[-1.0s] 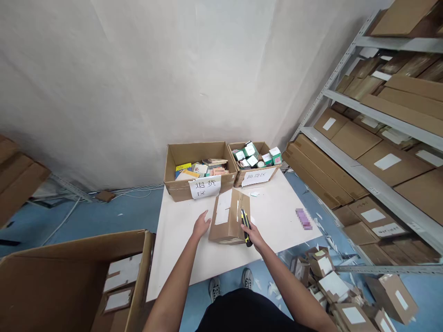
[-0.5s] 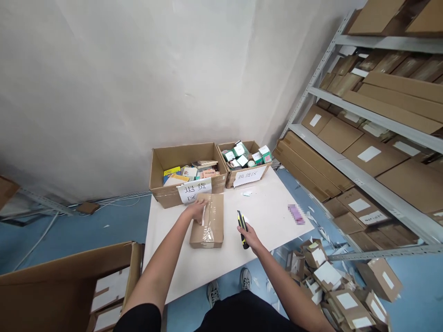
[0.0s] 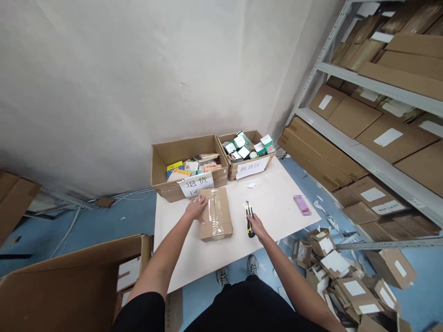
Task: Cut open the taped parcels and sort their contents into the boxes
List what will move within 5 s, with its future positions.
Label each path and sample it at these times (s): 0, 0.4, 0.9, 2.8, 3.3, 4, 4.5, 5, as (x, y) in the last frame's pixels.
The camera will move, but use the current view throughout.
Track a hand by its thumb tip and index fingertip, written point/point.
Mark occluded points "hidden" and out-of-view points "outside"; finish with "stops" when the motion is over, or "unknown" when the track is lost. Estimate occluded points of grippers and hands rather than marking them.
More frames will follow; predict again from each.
taped brown cardboard parcel: (215, 214) (238, 212) (238, 214) (246, 212) stops
black and yellow utility knife: (250, 219) (236, 202) (231, 202) (271, 219) (285, 216) (273, 214) stops
left hand: (204, 226)/(209, 200) (240, 228)/(227, 206) (242, 228)/(227, 206) (252, 224)/(233, 212) (254, 221)/(235, 219) (260, 224)/(248, 210) stops
right hand: (247, 214)/(248, 219) (235, 204)/(234, 202) (231, 205)/(229, 198) (274, 224)/(267, 219) (290, 221)/(283, 213) (272, 214)/(269, 206) (272, 211)/(268, 205) (272, 215)/(269, 209)

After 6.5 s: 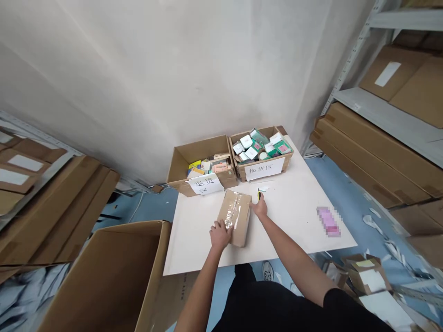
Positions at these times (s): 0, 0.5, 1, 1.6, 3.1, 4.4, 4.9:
black and yellow utility knife: (260, 196) (262, 222) (265, 190) (268, 208) (271, 228) (284, 221) (284, 221)
left hand: (230, 225)/(221, 220) (229, 243)/(234, 219) (249, 226)/(244, 216) (252, 227)/(243, 212) (246, 229)/(241, 213) (237, 220)/(229, 207) (228, 214)/(231, 218)
right hand: (250, 203)/(261, 193) (255, 228)/(264, 217) (262, 193)/(266, 185) (267, 210)/(264, 204) (267, 227)/(267, 222) (255, 213)/(264, 202) (253, 203)/(261, 191)

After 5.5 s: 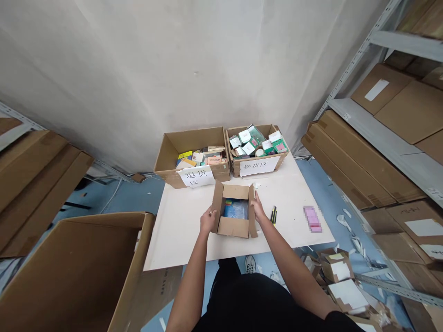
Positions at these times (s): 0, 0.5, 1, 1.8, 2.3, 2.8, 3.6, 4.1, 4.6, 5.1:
taped brown cardboard parcel: (234, 211) (235, 212) (223, 217) (196, 211) (200, 212) (201, 211) (200, 214) (176, 213) (171, 217) (167, 215)
blue book: (235, 209) (235, 209) (235, 209) (235, 209) (162, 213) (169, 210) (130, 223) (180, 205) (204, 215) (202, 208)
clear plastic bag: (237, 211) (237, 211) (237, 211) (237, 211) (179, 210) (190, 208) (185, 223) (196, 192) (241, 225) (244, 226)
left hand: (214, 211)/(214, 209) (230, 215)/(229, 223) (219, 243)/(217, 243) (188, 237)/(187, 237) (186, 239)/(188, 231) (187, 238)/(190, 233) (181, 239)/(183, 238) (161, 237)/(159, 239) (156, 241)/(160, 233) (217, 236)/(220, 227)
right hand: (250, 203)/(256, 191) (253, 213)/(250, 207) (239, 215)/(239, 212) (211, 209)/(209, 205) (201, 230)/(196, 217) (205, 229)/(195, 214) (201, 214)/(192, 206) (225, 215)/(215, 201) (228, 237)/(227, 223) (248, 229)/(253, 216)

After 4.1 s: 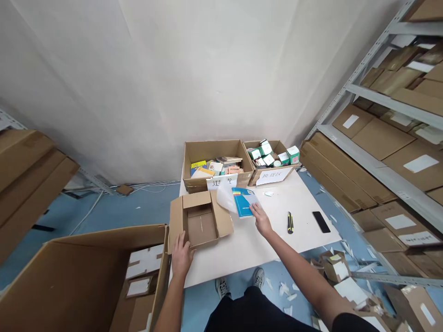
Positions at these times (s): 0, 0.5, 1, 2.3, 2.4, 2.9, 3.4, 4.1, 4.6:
blue book: (246, 202) (246, 218) (253, 212) (265, 214) (265, 214) (266, 214) (274, 205) (268, 196) (263, 192)
clear plastic bag: (228, 196) (262, 230) (261, 234) stops
left hand: (193, 247)/(192, 249) (194, 250)/(196, 241) (247, 241)/(247, 233) (248, 234)/(243, 234) (249, 234)/(244, 233) (259, 232)/(253, 226) (260, 223)/(256, 212) (253, 209)/(245, 196) (270, 198)/(260, 187)
right hand: (258, 218)/(248, 205) (253, 243)/(248, 229) (272, 233)/(274, 220) (322, 216)/(326, 212) (314, 217)/(315, 210) (273, 236)/(268, 225) (276, 210)/(271, 206) (283, 203)/(277, 192) (272, 203)/(267, 190)

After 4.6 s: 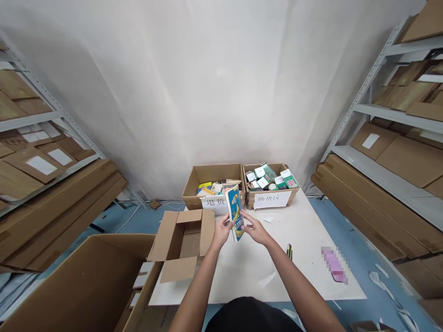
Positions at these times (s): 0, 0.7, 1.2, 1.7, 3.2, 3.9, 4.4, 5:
taped brown cardboard parcel: (184, 243) (184, 243) (184, 243) (184, 243) (184, 243) (189, 240) (198, 248) (264, 247)
blue book: (235, 213) (234, 210) (229, 208) (232, 188) stops
clear plastic bag: (260, 272) (260, 272) (260, 272) (260, 272) (249, 255) (216, 233) (191, 240) (259, 248)
left hand: (236, 219)/(235, 208) (223, 217)/(222, 206) (209, 213)/(213, 201) (219, 194)/(215, 183) (240, 277)/(242, 263) (188, 255)/(184, 243) (187, 280)/(189, 278) (251, 274)/(254, 272)
right hand: (242, 225)/(240, 211) (228, 223)/(228, 214) (233, 213)/(236, 205) (240, 189)/(242, 185) (258, 263)/(256, 259) (222, 239)/(220, 235) (195, 256)/(188, 254) (273, 286)/(272, 279)

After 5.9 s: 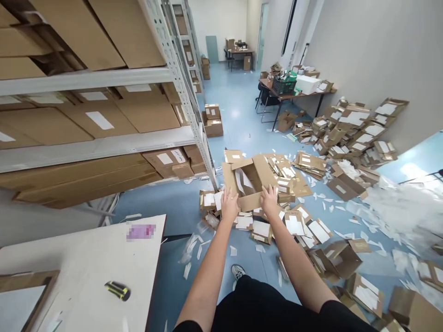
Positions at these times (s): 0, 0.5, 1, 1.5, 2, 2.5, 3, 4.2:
taped brown cardboard parcel: (248, 182) (233, 225) hidden hidden hidden hidden hidden hidden
clear plastic bag: (243, 181) (228, 224) hidden hidden hidden hidden hidden hidden
left hand: (236, 202)/(240, 196) (206, 219)/(208, 208) unknown
right hand: (263, 198)/(261, 188) (222, 207)/(216, 199) (119, 319)/(95, 320) unknown

